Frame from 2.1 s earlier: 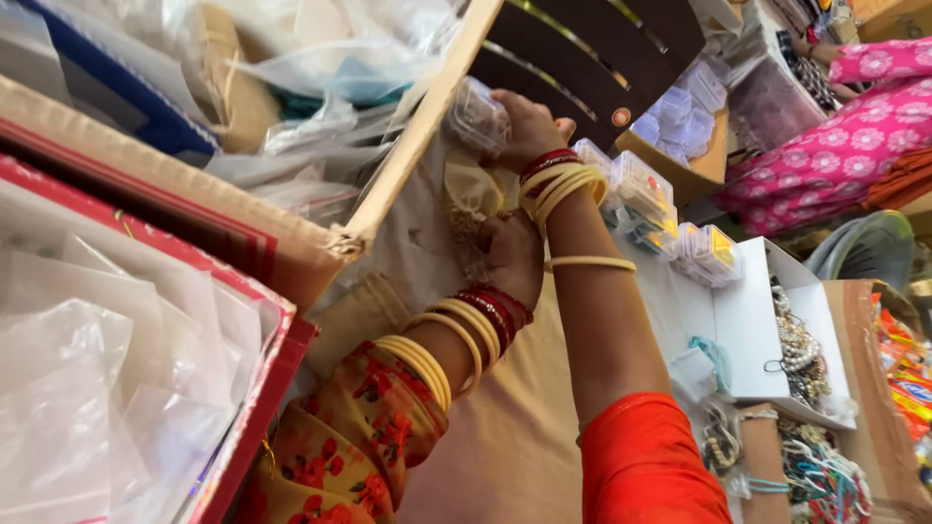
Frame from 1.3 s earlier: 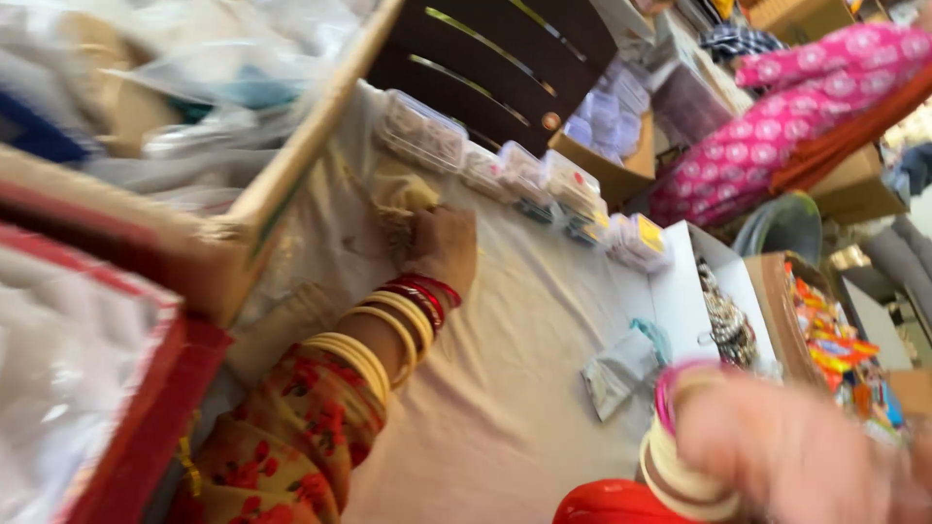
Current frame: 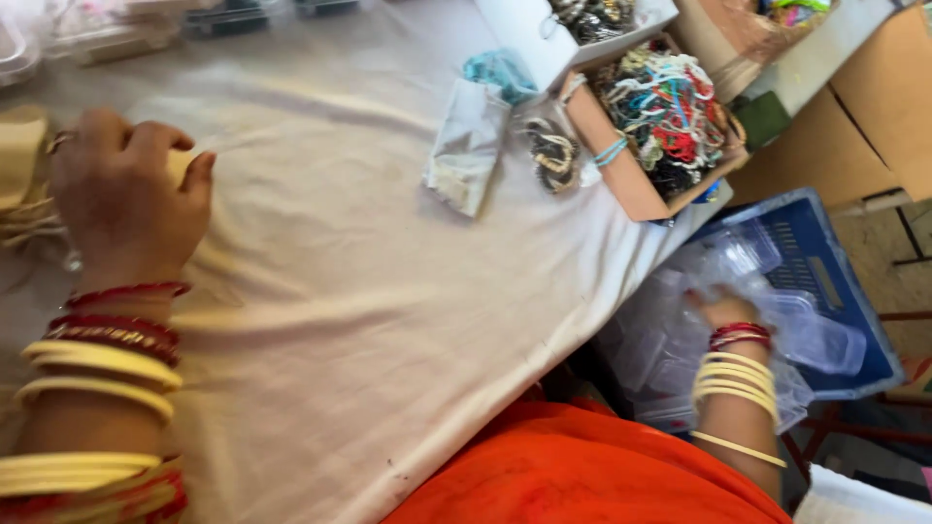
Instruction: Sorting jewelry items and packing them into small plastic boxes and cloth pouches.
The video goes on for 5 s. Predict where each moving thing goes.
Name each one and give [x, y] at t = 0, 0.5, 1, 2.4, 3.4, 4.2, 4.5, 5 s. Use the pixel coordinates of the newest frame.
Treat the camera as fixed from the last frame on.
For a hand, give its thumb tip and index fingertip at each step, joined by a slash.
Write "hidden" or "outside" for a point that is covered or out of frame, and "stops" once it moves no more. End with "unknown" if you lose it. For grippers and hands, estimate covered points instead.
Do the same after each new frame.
small clear plastic box with red dot: hidden hidden [772, 245] [264, 185] [283, 180] [273, 158] [260, 172] [265, 162]
light grey wiping cloth: [467, 146] [467, 146] [467, 146] [467, 146] [467, 146] [288, 183] [273, 183] [275, 182]
right hand: [683, 294]/[720, 285] [650, 306]/[685, 286] [751, 253]/[777, 251] [294, 179]/[269, 155] [322, 131]/[319, 104] [306, 188]/[313, 177] [285, 229]/[289, 205] [290, 201]/[273, 178]

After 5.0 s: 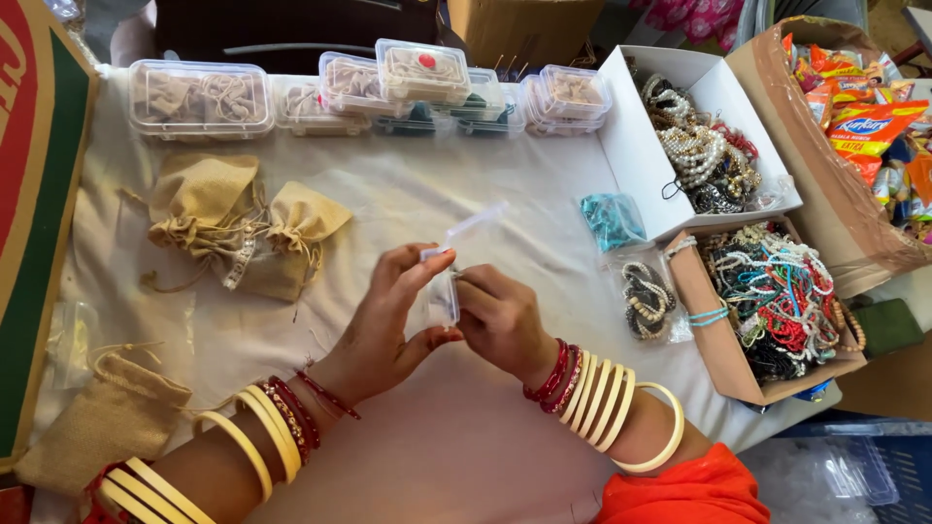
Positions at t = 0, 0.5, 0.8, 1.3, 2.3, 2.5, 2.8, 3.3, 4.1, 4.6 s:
small clear plastic box with red dot: [451, 274] [453, 296] [451, 269] [448, 295] [443, 299] [438, 279] [439, 281] [420, 281] [414, 272] [424, 272]
light grey wiping cloth: [453, 291] [463, 291] [440, 295] [460, 281] [452, 277] [439, 294] [435, 294] [486, 255] [432, 290] [459, 266]
left hand: [460, 342]/[452, 253] [465, 345]/[456, 247] [461, 337]/[444, 243] [473, 347]/[456, 247] [462, 339]/[444, 246] [455, 335]/[434, 240] [454, 339]/[427, 238] [431, 319]/[394, 229] [432, 336]/[395, 238] [448, 359]/[409, 251]
right hand: [452, 299]/[448, 280] [457, 308]/[462, 289] [447, 310]/[451, 292] [461, 290]/[461, 268] [457, 284]/[455, 264] [442, 308]/[455, 300] [449, 337]/[437, 329] [499, 260]/[496, 248] [449, 302]/[439, 292] [460, 269]/[459, 260]

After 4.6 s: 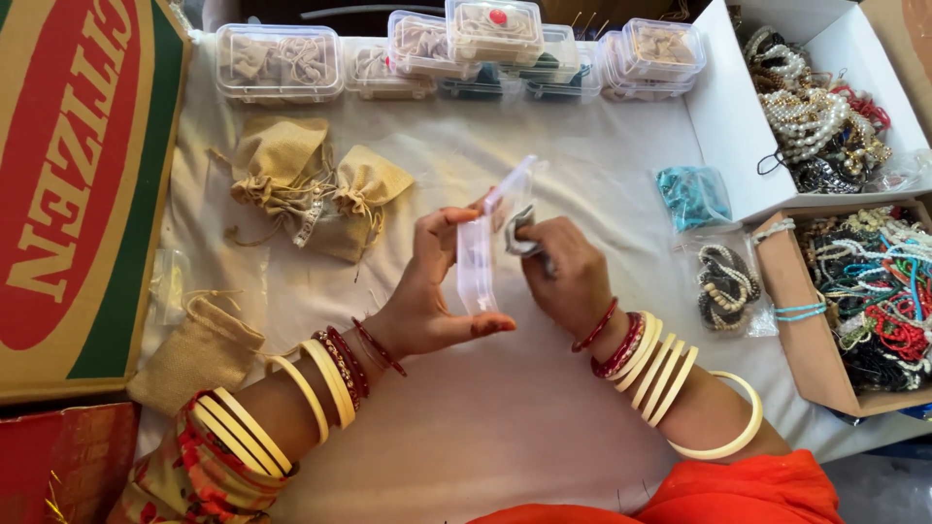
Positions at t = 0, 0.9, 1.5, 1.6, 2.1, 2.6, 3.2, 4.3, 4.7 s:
small clear plastic box with red dot: [488, 242] [497, 268] [477, 249] [504, 279] [482, 236] [489, 241] [497, 246] [488, 237] [481, 263]
light grey wiping cloth: [524, 236] [524, 245] [505, 250] [524, 248] [499, 253] [527, 237] [529, 230] [506, 293] [535, 281]
left hand: [505, 333]/[474, 218] [508, 337]/[485, 220] [506, 330]/[476, 213] [513, 347]/[495, 229] [497, 320]/[460, 206] [511, 336]/[475, 215] [516, 337]/[482, 222] [475, 258]/[412, 174] [460, 241]/[447, 193]
right hand: [526, 240]/[526, 230] [519, 255]/[518, 248] [512, 270]/[504, 260] [528, 256]/[523, 247] [516, 272]/[503, 262] [534, 242]/[532, 235] [534, 234]/[536, 226] [489, 315]/[495, 297] [527, 301]/[526, 281]

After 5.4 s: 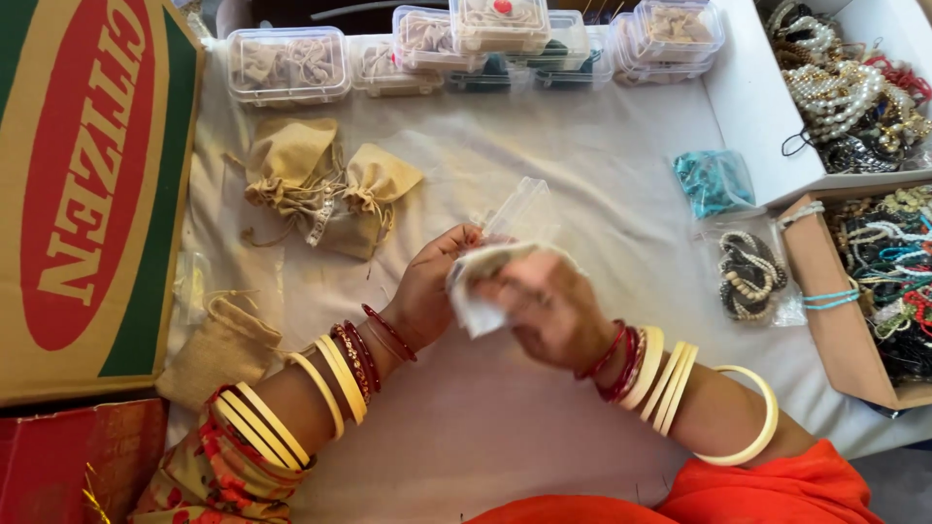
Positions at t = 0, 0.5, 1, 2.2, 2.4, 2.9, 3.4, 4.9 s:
small clear plastic box with red dot: [510, 226] [492, 234] [491, 246] [487, 255] [484, 260] [485, 260] [486, 253] [495, 252]
light grey wiping cloth: [488, 285] [482, 271] [496, 249] [470, 289] [486, 262] [498, 267] [479, 262] [514, 249]
left hand: [473, 246]/[491, 243] [460, 234]/[490, 220] [443, 219]/[497, 225] [415, 209]/[491, 227] [423, 210]/[490, 229] [426, 211]/[492, 230] [443, 227]/[491, 225] [464, 244]/[495, 254]
right hand: [501, 285]/[484, 271] [506, 270]/[475, 255] [511, 257]/[486, 239] [498, 286]/[465, 275] [506, 259]/[476, 242] [491, 255]/[475, 237] [495, 266]/[472, 261] [517, 235]/[495, 212]

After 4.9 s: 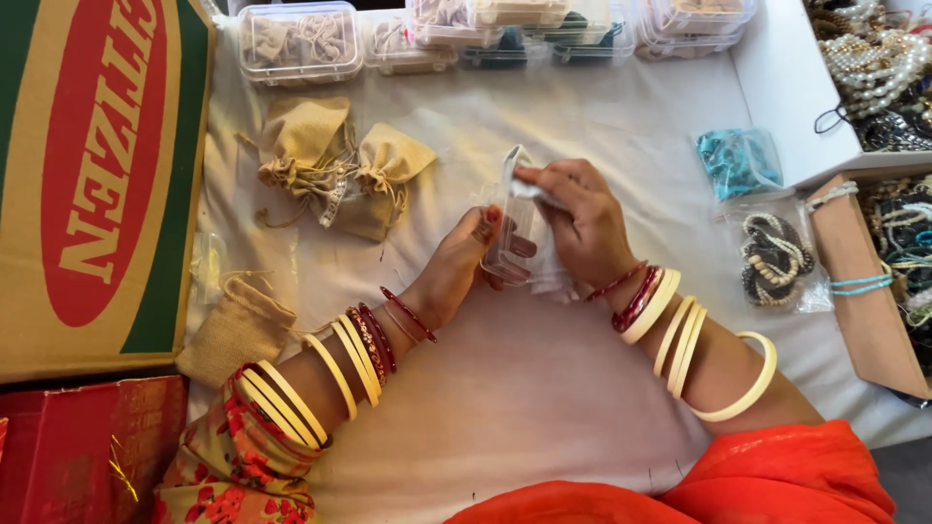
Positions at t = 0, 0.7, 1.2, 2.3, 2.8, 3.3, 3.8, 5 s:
small clear plastic box with red dot: [515, 221] [541, 230] [516, 231] [491, 187] [521, 215] [527, 211] [529, 214] [535, 216]
light grey wiping cloth: [536, 218] [569, 193] [527, 194] [646, 186] [614, 183] [551, 229] [564, 253] [620, 218]
left hand: [485, 211]/[515, 224] [550, 289]/[530, 235] [536, 275]/[520, 224] [496, 207]/[483, 183] [504, 231]/[458, 153] [524, 268]/[509, 186] [521, 269]/[508, 190] [522, 272]/[516, 185]
right hand: [539, 204]/[517, 179] [582, 194]/[559, 182] [546, 216]/[518, 207] [659, 141]/[673, 106] [619, 152]/[617, 134] [560, 255]/[545, 219] [571, 266]/[554, 242] [614, 234]/[609, 222]

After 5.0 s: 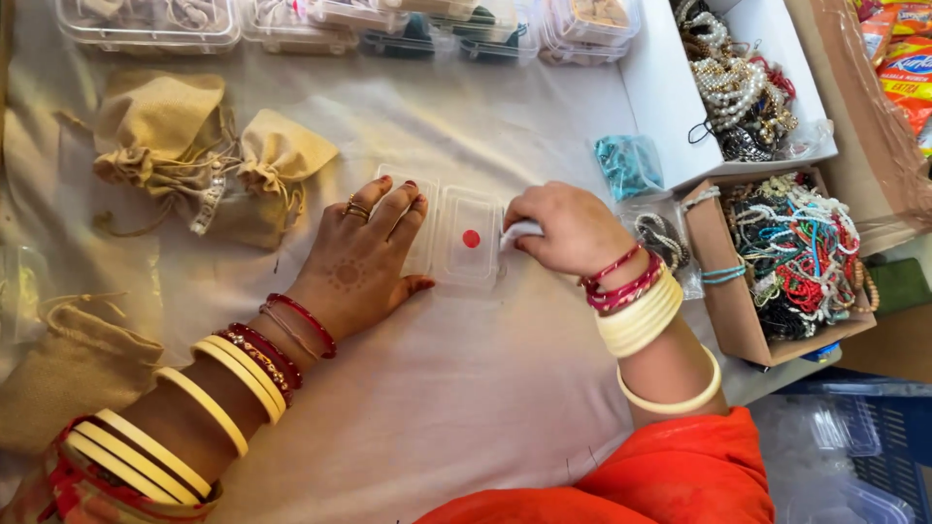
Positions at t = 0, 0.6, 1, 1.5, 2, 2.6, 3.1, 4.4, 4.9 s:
small clear plastic box with red dot: [441, 230] [429, 220] [423, 223] [425, 224] [428, 225] [431, 222] [428, 223] [420, 197] [408, 198]
light grey wiping cloth: [520, 231] [445, 255] [441, 209] [452, 203] [484, 189] [486, 186] [486, 187] [478, 206] [458, 199]
small beige drawstring pouch: [282, 148] [282, 148] [282, 148] [282, 148] [282, 148] [282, 148] [282, 148] [229, 131] [219, 128]
left hand: [429, 287]/[422, 198] [420, 283]/[408, 201] [419, 283]/[409, 206] [425, 278]/[405, 222] [425, 275]/[404, 223] [427, 275]/[389, 207] [417, 276]/[387, 209] [426, 272]/[314, 128] [428, 285]/[397, 171]
right hand: [515, 247]/[510, 236] [466, 261]/[453, 252] [455, 226]/[443, 220] [455, 220]/[448, 212] [473, 209]/[471, 202] [482, 211]/[476, 198] [479, 214]/[469, 196] [479, 226]/[472, 214] [457, 209]/[451, 200]

